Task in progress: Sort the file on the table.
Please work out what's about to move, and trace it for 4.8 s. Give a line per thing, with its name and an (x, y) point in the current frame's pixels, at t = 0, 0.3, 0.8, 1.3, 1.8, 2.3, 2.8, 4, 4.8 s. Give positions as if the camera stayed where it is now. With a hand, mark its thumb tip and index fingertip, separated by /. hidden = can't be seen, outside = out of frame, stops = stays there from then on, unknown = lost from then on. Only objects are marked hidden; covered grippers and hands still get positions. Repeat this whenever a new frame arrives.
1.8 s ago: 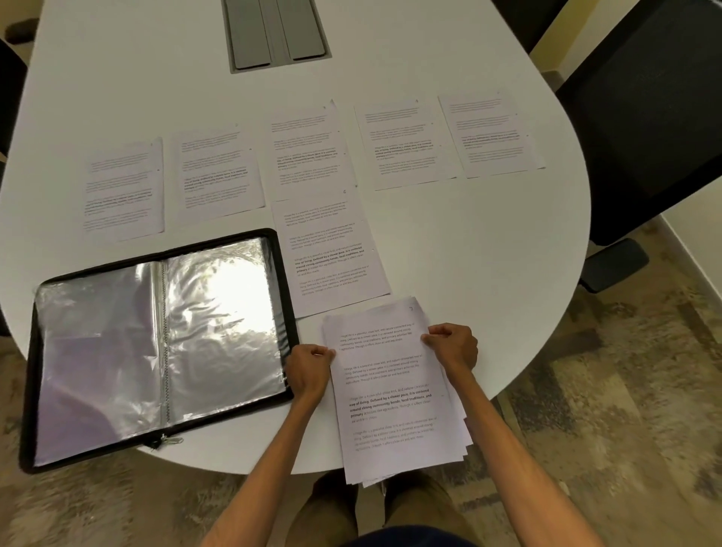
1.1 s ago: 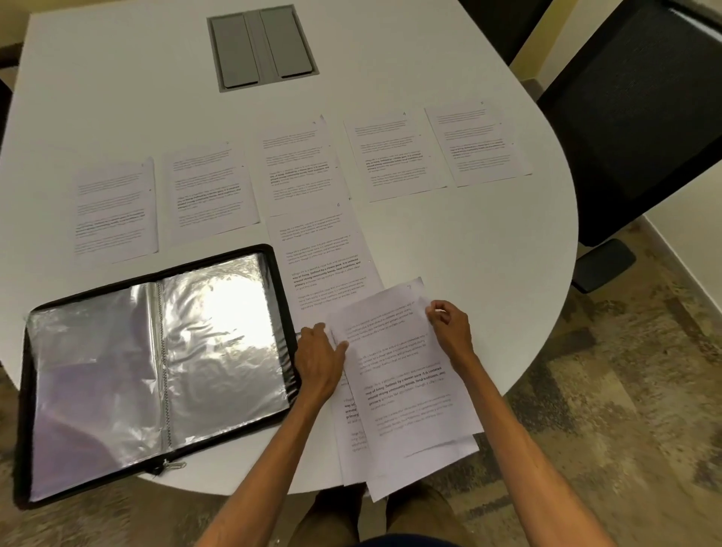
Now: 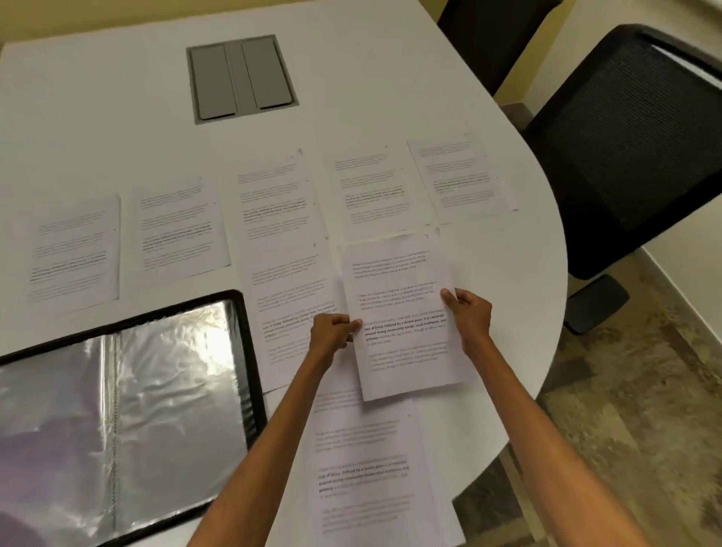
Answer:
printed paper sheet: (406, 314) (410, 289) (399, 271) (393, 266) stops
printed paper sheet: (370, 474) (370, 474) (370, 474) (370, 474) (370, 474) (369, 450) (370, 449) (370, 449) (373, 436)
left hand: (361, 322)/(358, 326) (366, 298)/(362, 302) (360, 281)/(357, 288) (362, 285)/(354, 278) (345, 307)/(334, 293) (321, 397)/(292, 385) (313, 413)/(299, 411) (324, 406)/(299, 395) (317, 387)/(313, 394)
right hand: (443, 292)/(449, 290) (441, 270)/(446, 268) (428, 253)/(435, 253) (426, 258)/(433, 246) (424, 284)/(431, 275) (389, 371)/(410, 363) (393, 393)/(401, 394) (415, 377)/(423, 372) (406, 372)/(405, 372)

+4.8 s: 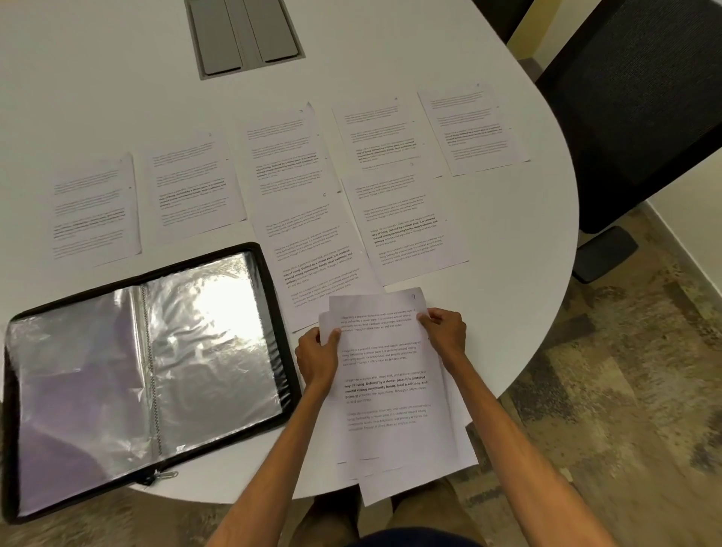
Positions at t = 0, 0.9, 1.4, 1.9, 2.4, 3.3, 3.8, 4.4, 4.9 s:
printed paper sheet: (389, 378) (431, 360) (393, 381) (363, 384) (418, 338) (459, 321) (463, 326) stops
left hand: (338, 329)/(334, 337) (379, 310)/(360, 309) (356, 342)/(341, 336) (324, 342)/(312, 338) (365, 318)/(326, 305) (413, 317)/(412, 317) (398, 311)/(377, 296) (342, 353)/(305, 327) (325, 350)/(308, 337)
right hand: (422, 315)/(421, 316) (465, 296)/(460, 303) (424, 331)/(432, 319) (403, 334)/(401, 329) (461, 291)/(455, 290) (488, 281)/(496, 277) (476, 287)/(486, 279) (386, 359)/(413, 339) (395, 355)/(401, 352)

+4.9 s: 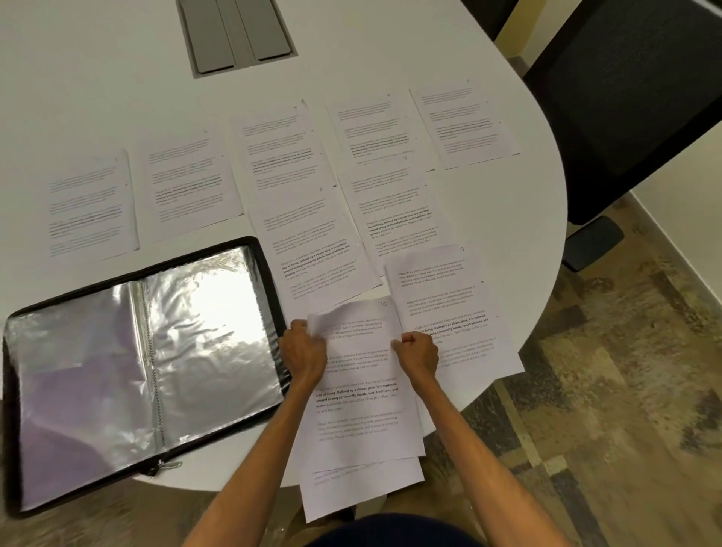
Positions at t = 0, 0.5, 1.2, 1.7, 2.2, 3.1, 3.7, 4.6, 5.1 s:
printed paper sheet: (359, 383) (365, 340) (479, 299) (530, 277) (529, 267) stops
printed paper sheet: hidden (355, 418) (355, 418) (355, 418) (355, 418) (355, 418) (355, 418) (360, 419) (382, 352)
left hand: (325, 339)/(308, 328) (319, 308)/(314, 308) (437, 282)/(434, 286) (496, 277)/(480, 268) (502, 261)/(491, 255) (474, 263)/(473, 258) (337, 359)/(320, 339) (347, 369)/(317, 351) (342, 329)/(322, 329)
right hand: (394, 343)/(399, 340) (403, 304)/(401, 306) (512, 265)/(514, 268) (564, 246)/(566, 245) (560, 236)/(560, 237) (523, 247)/(527, 240) (394, 342)/(400, 334) (368, 369)/(376, 355) (399, 307)/(402, 305)

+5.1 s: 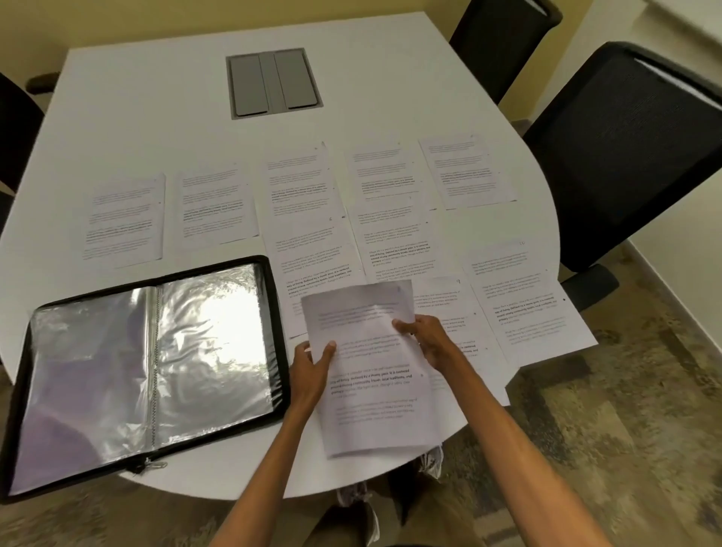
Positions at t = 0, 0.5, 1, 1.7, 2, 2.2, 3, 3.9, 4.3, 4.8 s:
printed paper sheet: (370, 368) (422, 285) (480, 227) (472, 208) (470, 208) stops
left hand: (335, 343)/(318, 345) (385, 271)/(380, 278) (445, 231)/(445, 230) (447, 204)/(436, 204) (445, 204)/(434, 204) (444, 205)/(433, 204) (448, 213)/(432, 202) (448, 211)/(442, 205) (442, 201)/(428, 196) (371, 241)/(361, 232)
right hand: (391, 327)/(395, 327) (457, 267)/(457, 277) (512, 214)/(512, 218) (501, 195)/(504, 200) (499, 193)/(504, 196) (498, 194)/(503, 198) (498, 196)/(503, 194) (485, 201)/(491, 195) (476, 198)/(481, 194) (417, 230)/(425, 223)

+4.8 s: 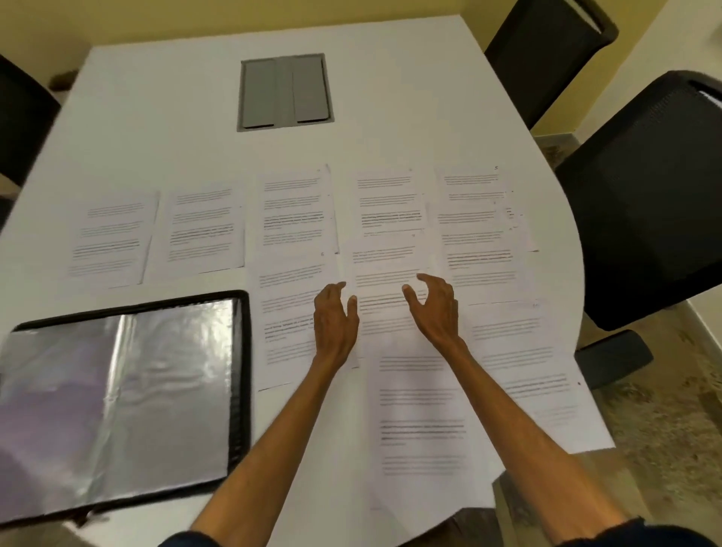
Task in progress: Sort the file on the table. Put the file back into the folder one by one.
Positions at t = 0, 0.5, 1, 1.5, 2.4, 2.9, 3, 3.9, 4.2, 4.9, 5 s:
black zip folder with plastic sleeves: (113, 404) (113, 404) (113, 404) (113, 404) (179, 392) (191, 391) (190, 391) (193, 395) (191, 395) (228, 377) (235, 382)
left hand: (352, 298)/(343, 284) (244, 354)/(238, 337) (195, 373)/(190, 357) (103, 391)/(103, 377) (30, 411)/(44, 401) (33, 410)/(3, 404) (36, 411)/outside (21, 403)/outside (11, 398)/outside (46, 377)/outside (61, 379)/(15, 385)
right hand: (407, 288)/(419, 277) (303, 341)/(318, 324) (260, 353)/(273, 330) (217, 378)/(233, 363) (215, 385)/(242, 371) (215, 385)/(243, 369) (215, 385)/(242, 370) (239, 356)/(259, 366) (237, 360)/(249, 373) (288, 352)/(305, 366) (297, 355)/(315, 372)

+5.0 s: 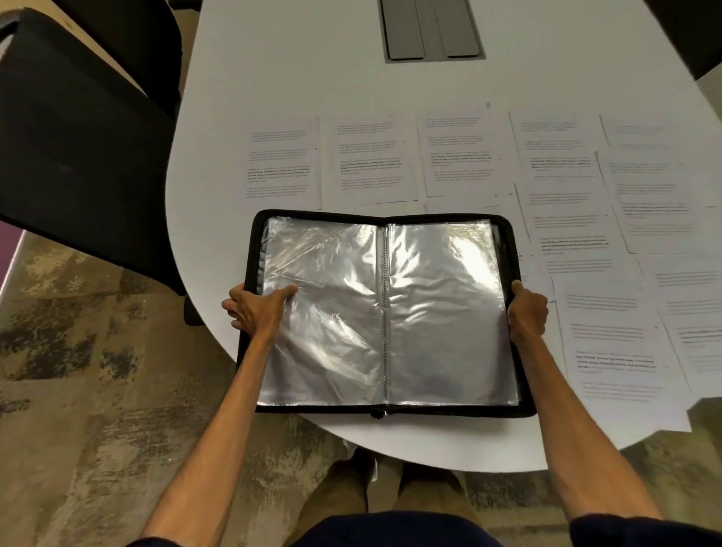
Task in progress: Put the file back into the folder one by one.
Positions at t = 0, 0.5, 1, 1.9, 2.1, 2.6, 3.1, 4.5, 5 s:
black zip folder with plastic sleeves: (385, 314) (392, 328) (389, 327) (389, 328) (389, 329) (391, 328) (391, 334) (386, 329) (386, 329)
left hand: (297, 286)/(249, 289) (309, 304)/(263, 310) (307, 308)/(264, 311) (324, 305)/(281, 316) (327, 306)/(281, 314) (320, 290)/(317, 294) (454, 293)/(453, 284) (443, 323)/(429, 294) (424, 311)/(409, 281)
right hand: (516, 282)/(521, 301) (516, 294)/(523, 313) (514, 298)/(506, 318) (397, 316)/(409, 307) (372, 322)/(385, 310) (372, 303)/(380, 295) (475, 261)/(445, 269) (451, 293)/(467, 263) (437, 294)/(455, 265)

